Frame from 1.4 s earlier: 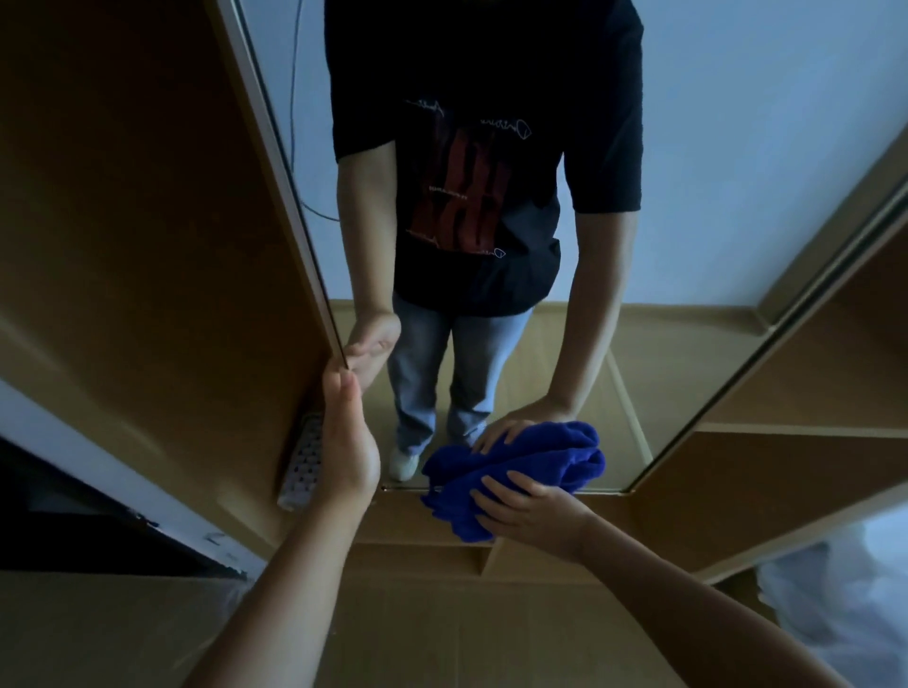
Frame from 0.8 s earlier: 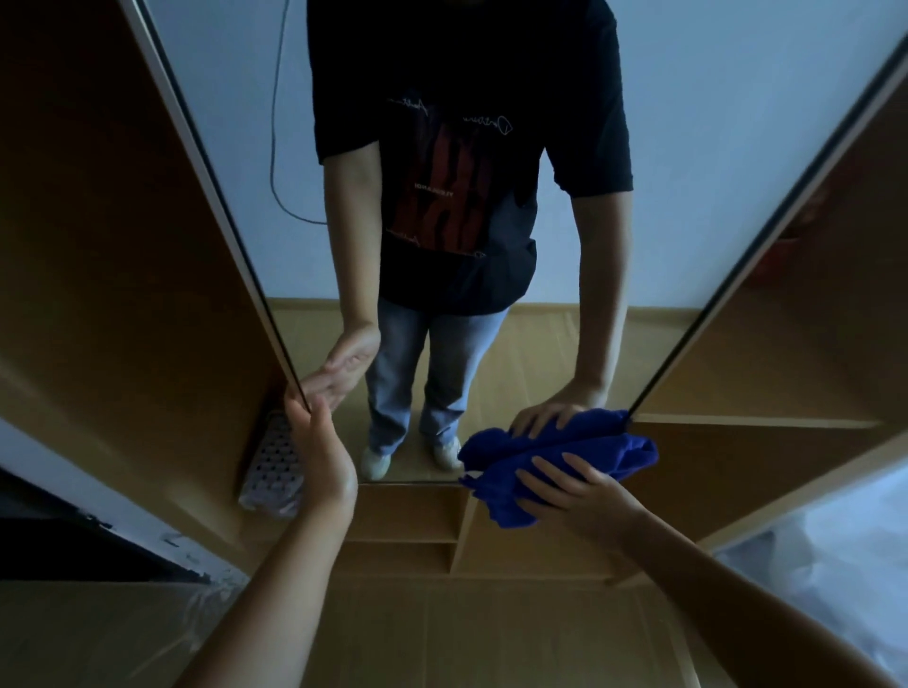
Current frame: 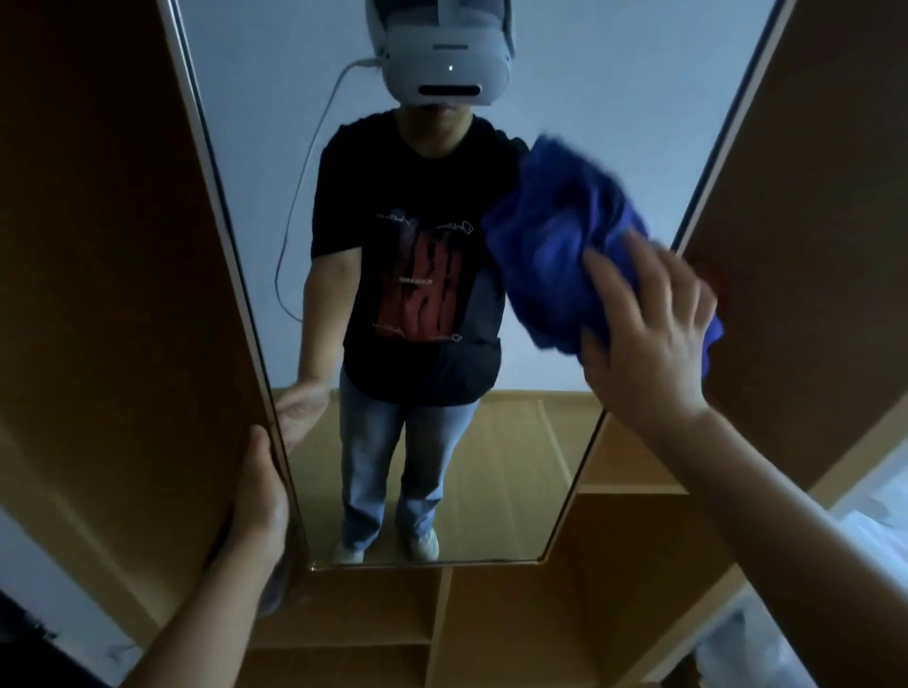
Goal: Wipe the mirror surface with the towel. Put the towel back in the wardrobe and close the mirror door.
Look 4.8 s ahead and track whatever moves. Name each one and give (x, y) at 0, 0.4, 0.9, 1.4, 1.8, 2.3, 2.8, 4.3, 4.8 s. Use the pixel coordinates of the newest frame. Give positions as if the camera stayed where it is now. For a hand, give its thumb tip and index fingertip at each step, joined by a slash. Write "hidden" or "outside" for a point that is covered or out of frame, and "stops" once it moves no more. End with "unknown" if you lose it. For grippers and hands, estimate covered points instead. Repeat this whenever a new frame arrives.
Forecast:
blue towel: (596, 267) (493, 248) (412, 470) (480, 343) (756, 336) (622, 462) (622, 443) stops
metal-framed mirror door: (447, 241) (454, 210) (454, 220) (441, 212) (441, 218) (447, 220) (459, 220) hidden hidden
left hand: (254, 415)/(277, 420) (257, 337)/(278, 333) (260, 342)/(284, 343) (269, 347)/(289, 349) (261, 343)/(281, 339) (254, 343)/(266, 336) (326, 422)/(271, 375) unknown
right hand: (589, 310)/(593, 245) (479, 311)/(492, 236) (396, 493)/(382, 474) (508, 426)/(505, 357) (740, 346)/(796, 321) (591, 424)/(601, 400) (655, 298)/(609, 317) unknown

